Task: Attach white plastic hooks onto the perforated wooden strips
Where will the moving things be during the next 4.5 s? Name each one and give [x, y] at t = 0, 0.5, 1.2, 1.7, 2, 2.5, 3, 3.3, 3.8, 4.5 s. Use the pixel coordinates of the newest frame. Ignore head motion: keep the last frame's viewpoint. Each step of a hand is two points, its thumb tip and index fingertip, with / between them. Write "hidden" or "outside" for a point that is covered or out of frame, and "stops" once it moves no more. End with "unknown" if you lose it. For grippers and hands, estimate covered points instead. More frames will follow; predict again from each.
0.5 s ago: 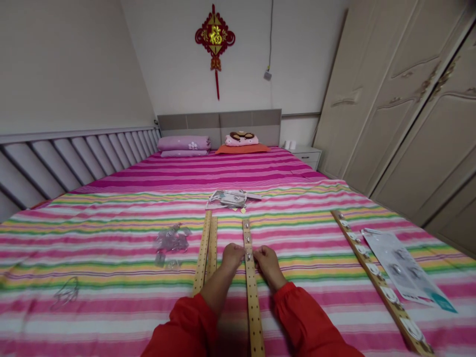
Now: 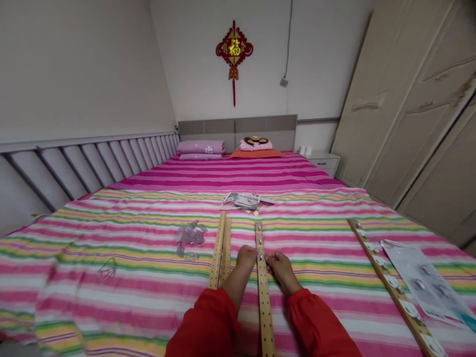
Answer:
clear adhesive hook: [191, 257] [191, 257] [192, 258] [190, 263] [211, 280] [239, 315] [242, 321] [252, 343] [252, 354] [265, 315]
right hand: [264, 255]/[268, 258] [269, 264]/[271, 265] [271, 274]/[271, 271] [274, 277]/[276, 273] [260, 291]/[261, 299] [274, 306]/[265, 311] [276, 326]/[263, 318] [272, 336]/[266, 323] [265, 354]/outside [271, 312]/[273, 309]

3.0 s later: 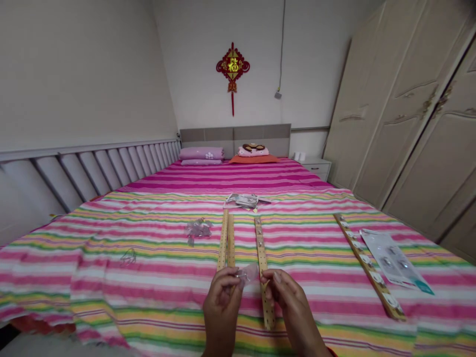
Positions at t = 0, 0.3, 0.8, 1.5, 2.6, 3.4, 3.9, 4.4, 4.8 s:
clear adhesive hook: [248, 274] [256, 285] [256, 293] [264, 278] [265, 300] [265, 276] [265, 264] [264, 257] [263, 256]
left hand: [240, 282]/[239, 284] [244, 294]/[249, 293] [255, 287]/[252, 279] [264, 273]/[258, 274] [261, 294]/[264, 291] [266, 273]/[263, 274] [264, 258]/[262, 260] [260, 252]/[260, 254] [260, 252]/[262, 254]
right hand: [273, 272]/[263, 273] [269, 276]/[266, 275] [266, 290]/[271, 300] [269, 272]/[271, 275] [265, 289]/[264, 293] [271, 274]/[272, 281] [269, 254]/[271, 265] [266, 248]/[270, 255] [265, 248]/[270, 254]

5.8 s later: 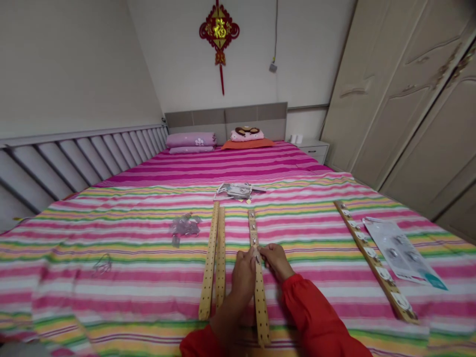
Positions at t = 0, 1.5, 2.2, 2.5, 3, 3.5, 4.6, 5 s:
left hand: [253, 256]/[257, 248] [210, 252]/[218, 247] [247, 270]/[260, 257] [250, 271]/[260, 260] [249, 273]/[260, 259] [246, 275]/[261, 261] [233, 262]/[241, 250] [171, 243]/[169, 247]
right hand: [258, 245]/[264, 254] [259, 249]/[261, 250] [256, 255]/[263, 253] [256, 258]/[263, 255] [257, 258]/[253, 247] [258, 258]/[250, 245] [263, 256]/[259, 247] [263, 256]/[259, 249]

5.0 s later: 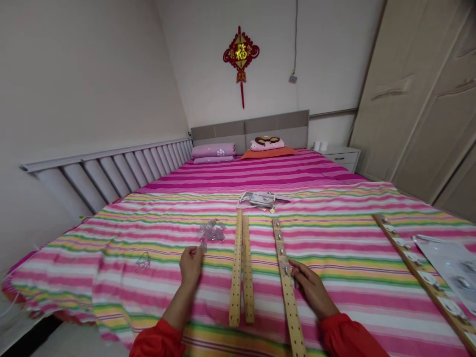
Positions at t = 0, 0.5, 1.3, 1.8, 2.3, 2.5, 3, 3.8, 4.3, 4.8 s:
clear adhesive hook: [202, 247] [202, 257] [246, 288] [282, 329] [295, 306] [295, 296] [290, 291] [289, 291] [289, 294] [289, 295]
left hand: [201, 246]/[199, 250] [198, 256]/[196, 264] [238, 289]/[234, 295] [272, 307]/[269, 324] [290, 305]/[283, 302] [290, 297]/[284, 295] [284, 290]/[282, 289] [284, 290]/[285, 276] [285, 292]/[288, 281] [255, 279]/[259, 270]
right hand: [293, 268]/[287, 260] [293, 268]/[288, 262] [283, 289]/[282, 280] [300, 334]/[292, 333] [299, 314]/[299, 315] [296, 300]/[300, 303] [291, 287]/[295, 294] [291, 287]/[294, 291] [293, 294]/[284, 281] [299, 295]/[295, 281]

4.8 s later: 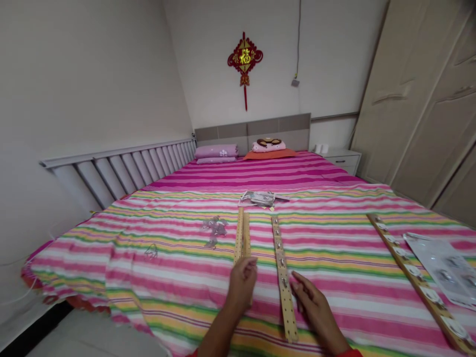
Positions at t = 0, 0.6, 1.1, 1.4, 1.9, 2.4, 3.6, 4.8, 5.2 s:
clear adhesive hook: [210, 243] [211, 244] [210, 242] [212, 248] [259, 286] [273, 296] [306, 327] [290, 307] [290, 309]
left hand: [254, 266]/[258, 260] [208, 248]/[209, 246] [209, 243]/[207, 244] [211, 251]/[208, 251] [261, 291]/[252, 288] [275, 304]/[275, 300] [288, 331]/[286, 330] [283, 301]/[281, 302] [284, 303]/[279, 303]
right hand: [294, 281]/[291, 271] [292, 280]/[289, 276] [292, 279]/[288, 278] [292, 280]/[288, 278] [298, 291]/[294, 293] [293, 327]/[291, 321] [318, 318]/[319, 335] [287, 289]/[297, 301] [286, 292]/[298, 302]

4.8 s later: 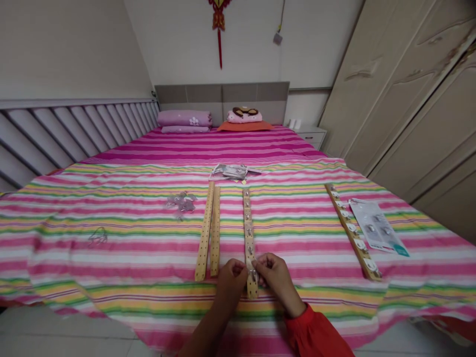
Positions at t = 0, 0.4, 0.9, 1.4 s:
left hand: [247, 268]/[245, 269] [248, 270]/[243, 270] [249, 257]/[246, 269] [257, 259]/[247, 270]
right hand: [251, 258]/[259, 266] [250, 260]/[260, 267] [259, 262]/[260, 278] [250, 286]/[252, 290]

